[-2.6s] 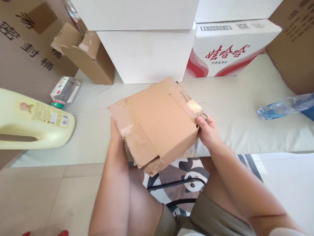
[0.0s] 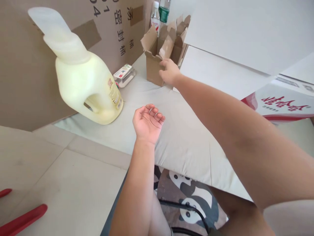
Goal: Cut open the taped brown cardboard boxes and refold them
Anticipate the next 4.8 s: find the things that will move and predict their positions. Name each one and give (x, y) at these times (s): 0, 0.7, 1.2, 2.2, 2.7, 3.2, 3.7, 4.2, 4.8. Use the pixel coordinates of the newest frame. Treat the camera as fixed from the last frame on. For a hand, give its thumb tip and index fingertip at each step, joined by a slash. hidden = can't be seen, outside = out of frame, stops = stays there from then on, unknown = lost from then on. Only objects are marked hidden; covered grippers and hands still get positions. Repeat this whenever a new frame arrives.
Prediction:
brown cardboard box: (158, 58) (237, 152) (275, 157) (264, 153) (256, 126) (257, 138) (265, 153) (248, 151) (249, 144)
white utility knife: (239, 140) (239, 140) (239, 140) (239, 140) (239, 140) (239, 140) (239, 140) (231, 140) outside
left hand: (145, 107)/(150, 108) (171, 106)/(177, 113) (190, 120)/(206, 125) (204, 126)/(207, 125) (188, 116)/(195, 121) (201, 123)/(200, 130) (213, 131)/(202, 113) (214, 128)/(203, 116) (215, 127)/(203, 114)
right hand: (161, 73)/(157, 67) (266, 166)/(262, 159) unknown

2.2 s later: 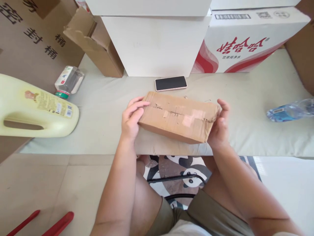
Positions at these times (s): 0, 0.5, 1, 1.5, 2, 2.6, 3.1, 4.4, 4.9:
brown cardboard box: (178, 118) (176, 91) (177, 104) (172, 119) (167, 121) (172, 113) (171, 113) (172, 111) hidden
white utility knife: (194, 107) (194, 107) (194, 107) (194, 107) (194, 109) (274, 109) (227, 133) (245, 129) (204, 105)
left hand: (142, 108)/(146, 105) (135, 102)/(150, 104) (150, 105)/(158, 111) (151, 110)/(146, 94) (148, 107)/(143, 97) (152, 105)/(146, 95) (151, 106)/(145, 95) (148, 103)/(141, 95) unknown
right hand: (217, 117)/(213, 102) (187, 131)/(189, 103) (198, 133)/(193, 109) (189, 140)/(182, 121) (198, 119)/(199, 108) (267, 122)/(279, 101) (225, 133)/(215, 138) (265, 130)/(253, 138) (193, 118)/(197, 108)

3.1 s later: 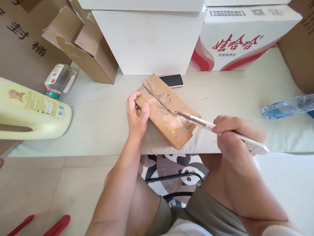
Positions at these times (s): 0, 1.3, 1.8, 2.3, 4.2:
brown cardboard box: (167, 111) (167, 109) hidden hidden (161, 119)
white utility knife: (223, 131) (241, 127) (200, 103) (196, 105) (196, 105)
right hand: (221, 131)/(211, 137) (260, 127)/(249, 136) (190, 117)/(194, 106) (182, 135)/(184, 105) (210, 109)/(201, 113)

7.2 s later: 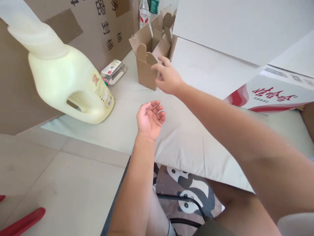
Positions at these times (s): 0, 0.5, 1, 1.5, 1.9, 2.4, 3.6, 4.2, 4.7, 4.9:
brown cardboard box: (151, 58) (169, 95) (209, 139) (217, 135) (214, 134) (221, 133) (222, 125) (210, 140) (202, 139) (202, 140)
left hand: (151, 103)/(157, 103) (122, 108)/(124, 112) (170, 107)/(177, 108) (181, 109)/(196, 116) (177, 105)/(193, 119) (198, 116)/(194, 111) (205, 134)/(192, 147) (199, 119)/(188, 108) (196, 118)/(187, 109) (194, 118)/(187, 109)
right hand: (157, 81)/(151, 71) (201, 106)/(205, 105) (269, 151)/(258, 154) (262, 153)/(280, 127) (246, 144)/(238, 142) (260, 152)/(262, 135) (248, 152)/(246, 136) (240, 159)/(224, 149) (226, 139)/(226, 129) (230, 137)/(225, 129)

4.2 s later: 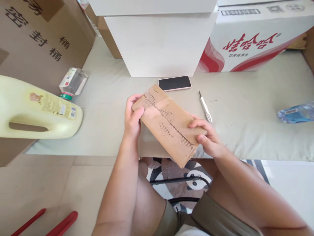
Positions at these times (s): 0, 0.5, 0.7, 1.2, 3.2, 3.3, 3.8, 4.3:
brown cardboard box: (169, 125) (169, 125) (170, 125) (186, 129) (185, 129) (185, 128) (162, 107) (168, 89)
white utility knife: (205, 107) (205, 106) (205, 105) (251, 114) (243, 139) (249, 126) (212, 106) (208, 102)
left hand: (145, 107)/(141, 97) (145, 107)/(140, 99) (144, 107)/(140, 99) (159, 108)/(157, 99) (155, 112)/(156, 100) (155, 113)/(157, 103) (119, 97)/(129, 100) (131, 102)/(138, 102)
right hand: (195, 137)/(186, 129) (203, 115)/(204, 104) (205, 113)/(201, 105) (235, 119)/(240, 109) (246, 132)/(221, 133) (280, 140)/(252, 126) (204, 114)/(206, 105) (192, 123)/(192, 110)

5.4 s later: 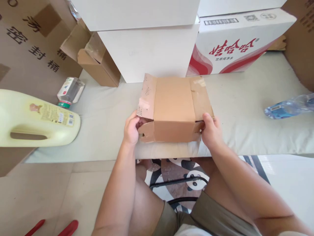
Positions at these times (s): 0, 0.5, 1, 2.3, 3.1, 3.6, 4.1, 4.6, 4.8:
brown cardboard box: (174, 108) (171, 122) (161, 119) (160, 108) hidden hidden hidden hidden hidden
right hand: (199, 114)/(195, 114) (204, 118)/(197, 117) (204, 116)/(196, 116) (201, 117)/(203, 121) unknown

